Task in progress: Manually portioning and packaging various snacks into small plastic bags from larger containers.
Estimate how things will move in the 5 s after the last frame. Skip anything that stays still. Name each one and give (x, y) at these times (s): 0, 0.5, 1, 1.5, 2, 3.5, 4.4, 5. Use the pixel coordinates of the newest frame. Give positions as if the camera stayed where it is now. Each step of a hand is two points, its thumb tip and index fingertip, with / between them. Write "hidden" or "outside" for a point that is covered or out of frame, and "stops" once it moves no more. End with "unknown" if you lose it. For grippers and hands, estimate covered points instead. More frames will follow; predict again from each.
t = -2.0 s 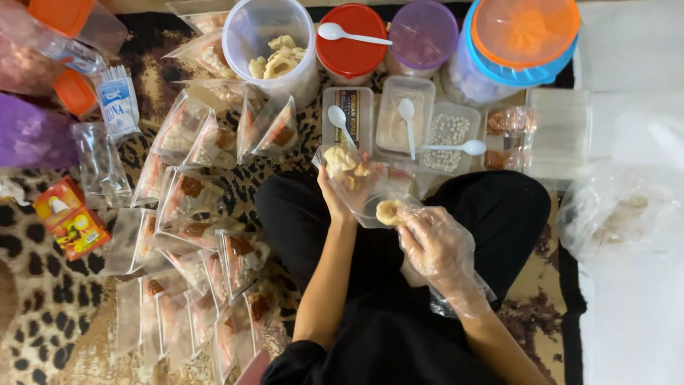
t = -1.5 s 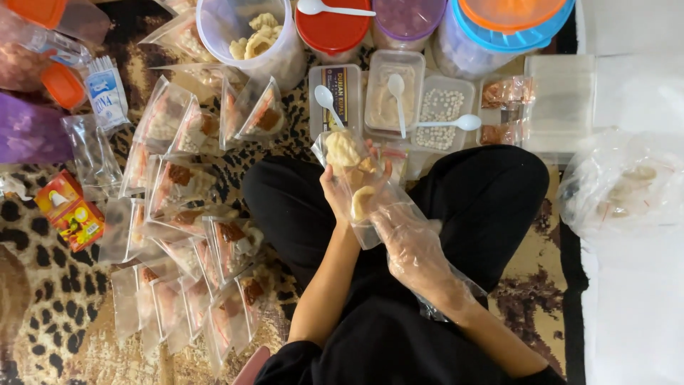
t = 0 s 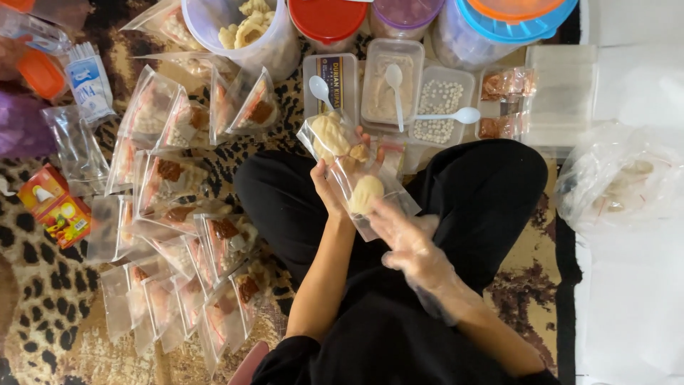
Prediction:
clear zip bag of snacks: (355, 173) (359, 175) (358, 173) (352, 162) (352, 158) (337, 143) (328, 144) (326, 139)
round pale cracker: (367, 194) (369, 182) (364, 179) (355, 167) (348, 158) (333, 150) (324, 148) (321, 143)
round orange lid: (513, 5) (513, 5) (513, 5) (513, 5) (513, 5) outside (221, 5) (223, 5)
left hand: (321, 160)/(348, 129) (324, 159)/(356, 127) (327, 159)/(354, 126) (328, 147)/(351, 123) (317, 144)/(353, 120) (302, 127)/(326, 113) (297, 127)/(324, 112) (290, 125)/(316, 109)
right hand: (385, 263)/(375, 202) (396, 239)/(381, 221) (377, 225)/(349, 199) (350, 209)/(336, 182) (344, 231)/(336, 201) (264, 41)/(259, 31) outside/(205, 6) (242, 9)/(210, 3)

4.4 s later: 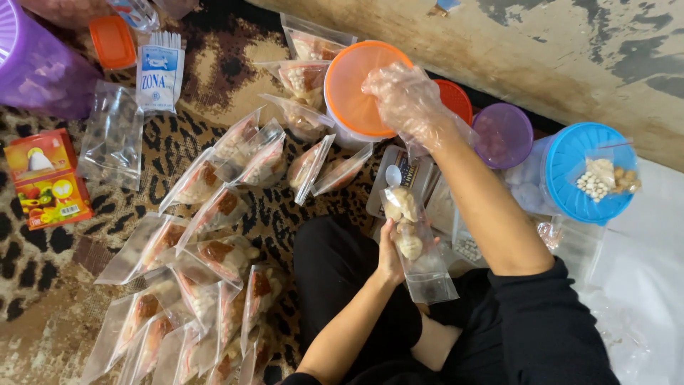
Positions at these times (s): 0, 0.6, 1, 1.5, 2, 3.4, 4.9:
clear zip bag of snacks: (415, 244) (413, 238) (398, 233) (412, 247) (416, 251) (435, 236) (435, 231)
round pale cracker: (409, 246) (406, 240) (396, 237) (404, 244) (407, 246) (437, 238) (440, 234)
sachet of golden-brown snacks: (626, 180) (626, 180) (626, 180) (626, 180) (626, 180) (623, 179) (651, 175)
sachet of white balls: (593, 185) (593, 185) (593, 185) (593, 185) (593, 185) (593, 185) (632, 193)
sachet of beige powder: (602, 169) (602, 169) (602, 169) (602, 169) (602, 169) (602, 169) (643, 178)
left hand: (392, 218)/(417, 212) (385, 213)/(409, 205) (368, 210)/(395, 204) (382, 218)/(407, 212) (393, 228)/(416, 218) (397, 218)/(423, 218) (394, 216)/(414, 217)
right hand: (387, 93)/(362, 89) (396, 107)/(367, 87) (432, 180)/(421, 167) (421, 314)/(428, 284) (411, 285)/(418, 256) (638, 176)/(661, 156) (644, 201)/(637, 200)

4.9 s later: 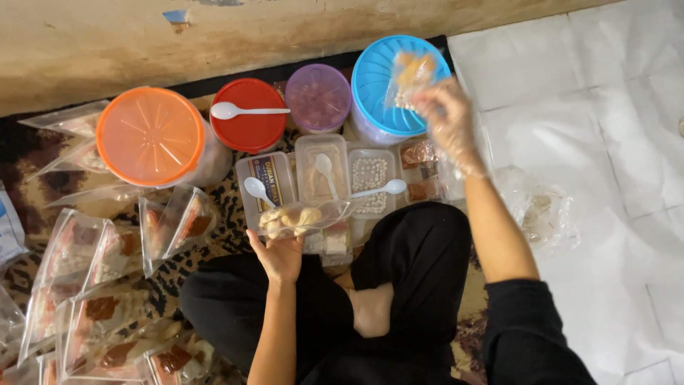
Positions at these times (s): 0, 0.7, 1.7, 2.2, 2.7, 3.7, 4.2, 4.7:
clear zip bag of snacks: (301, 218) (301, 219) (295, 230) (308, 269) (306, 276) (286, 285) (293, 272) (299, 269)
round pale cracker: (308, 218) (310, 218) (301, 231) (306, 266) (306, 273) (290, 274) hidden hidden
sachet of golden-brown snacks: (415, 68) (381, 105) (376, 170) (336, 327) (335, 316) (307, 310) (301, 271) hidden
sachet of white balls: (404, 96) (402, 96) (410, 112) stops
left hand: (250, 231)/(275, 218) (249, 230)/(272, 217) (241, 243)/(269, 224) (257, 267)/(293, 243) (268, 267)/(292, 247) (254, 272)/(274, 247) (266, 267)/(291, 241) (286, 262)/(307, 242)
right hand: (413, 99)/(412, 100) (390, 97)/(399, 102) (379, 172)/(384, 167) (335, 342)/(337, 329) (345, 325)/(346, 326) (340, 336)/(325, 320) (324, 312)/(308, 286) (318, 325)/(298, 288)

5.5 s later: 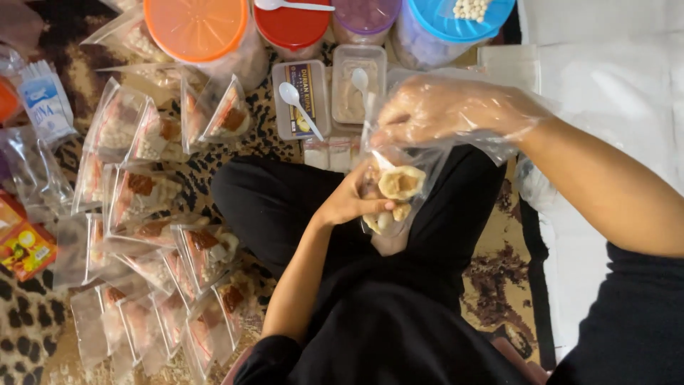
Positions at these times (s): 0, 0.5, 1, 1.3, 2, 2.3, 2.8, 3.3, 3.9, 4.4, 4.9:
clear zip bag of snacks: (398, 182) (395, 228) (391, 198) (391, 191) (360, 159) (360, 151) (377, 149) (377, 182) (377, 192) (374, 183) (371, 184)
round pale cracker: (401, 183) (398, 237) (398, 206) (395, 199) (371, 165) (371, 159) (384, 156) (382, 188) (381, 199) stops
sachet of golden-brown snacks: hidden hidden (372, 203) (372, 195) (347, 162) (347, 156) (359, 151) (360, 178) (358, 186) hidden hidden
sachet of white balls: (469, 9) hidden hidden hidden outside (463, 2) outside (378, 119) (367, 161) (370, 171) (368, 174)
left hand: (396, 212)/(397, 166) (397, 239)/(401, 205) (392, 226)/(398, 188) (387, 227)/(401, 184) (367, 188)/(367, 157) (366, 179)/(364, 154) (377, 178)/(382, 156) (378, 211)/(378, 180) (353, 183)/(374, 164) (346, 178)/(366, 157) (348, 175)/(373, 157)
right hand: (382, 141)/(384, 145) (383, 210)/(379, 208) (383, 167)/(386, 179) (379, 156)/(391, 171) outside outside outside (373, 109)/(375, 100) (369, 146)/(369, 145) (370, 169)/(356, 173) (364, 177)/(360, 179)

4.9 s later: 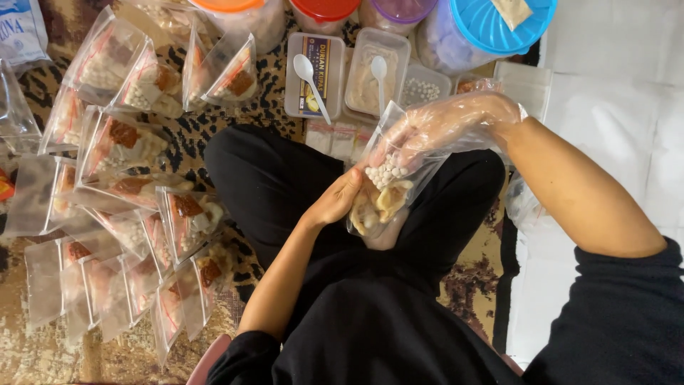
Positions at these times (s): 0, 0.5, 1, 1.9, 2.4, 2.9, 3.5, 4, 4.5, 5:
clear zip bag of snacks: (387, 182) (390, 175) (394, 174) (391, 178) (392, 175) (389, 177) (372, 167) (378, 160) (385, 157) (377, 158)
round pale cracker: (393, 197) (398, 182) (400, 188) (398, 191) (399, 186) (398, 189) (384, 176) (390, 168) (395, 164) (388, 167)
sachet of white balls: (385, 171) (388, 155) (386, 170) (380, 171) (381, 166) (379, 171) (358, 161) (364, 151) (370, 148) (362, 152)
sachet of beige powder: (512, 11) (512, 11) (512, 11) (512, 11) (512, 11) (512, 11) (512, 11) outside outside (546, 24)
left hand: (366, 169)/(391, 154) (370, 157)/(396, 138) (368, 165)/(391, 149) (389, 198)/(385, 155) (393, 191)/(389, 155) (393, 197)/(389, 167) (376, 179)/(372, 156) (383, 168)/(379, 152) (398, 166)/(387, 145) (387, 168)/(376, 149)
right hand: (391, 177)/(380, 176) (406, 135)/(404, 122) (405, 152)/(383, 155) (398, 160)/(374, 171) (403, 147)/(386, 159) (379, 146)/(373, 160) (454, 47)/(431, 47) (505, 21)/outside (506, 3)/outside (529, 34)/(539, 23)

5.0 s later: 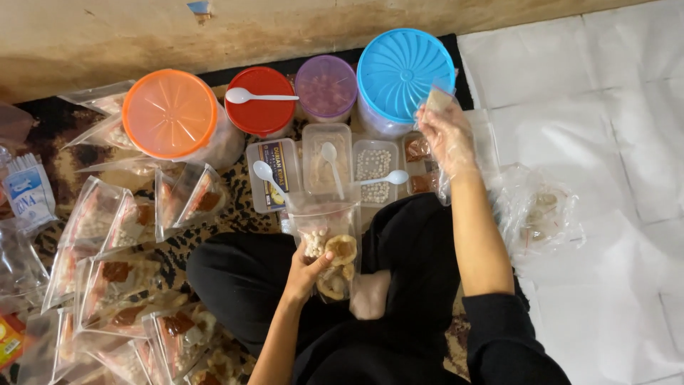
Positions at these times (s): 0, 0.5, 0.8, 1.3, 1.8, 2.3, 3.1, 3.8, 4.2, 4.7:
clear zip bag of snacks: (329, 244) (327, 262) (330, 264) (333, 270) (343, 283) (339, 281) (337, 280) (343, 282) (340, 270) (335, 274)
round pale cracker: (341, 249) (339, 266) (341, 271) (343, 280) (352, 299) (350, 295) (346, 300) (349, 301) (345, 286) (340, 295)
sachet of white balls: (314, 242) (312, 259) (313, 263) (317, 272) (330, 280) (325, 278) hidden hidden (330, 264) hidden
sachet of beige powder: (437, 102) (411, 164) (384, 188) (334, 214) (361, 257) (337, 281) (337, 292) (345, 290) (354, 268) (328, 280)
left hand: (339, 252)/(328, 234) (337, 269)/(327, 249) (338, 276)/(326, 253) (343, 288)/(332, 260) (353, 306)/(348, 274) (348, 295)/(343, 268) (313, 271)/(342, 259) (321, 265)/(345, 253) (309, 257)/(334, 245) (302, 259)/(336, 249)
right hand: (427, 111)/(436, 98) (416, 157)/(411, 155) (385, 182)/(394, 168) (343, 212)/(332, 213) (366, 250)/(375, 256) (330, 275)/(327, 271) (337, 288)/(327, 290) (347, 294)/(330, 292) (332, 266)/(328, 253) (333, 288)/(321, 270)

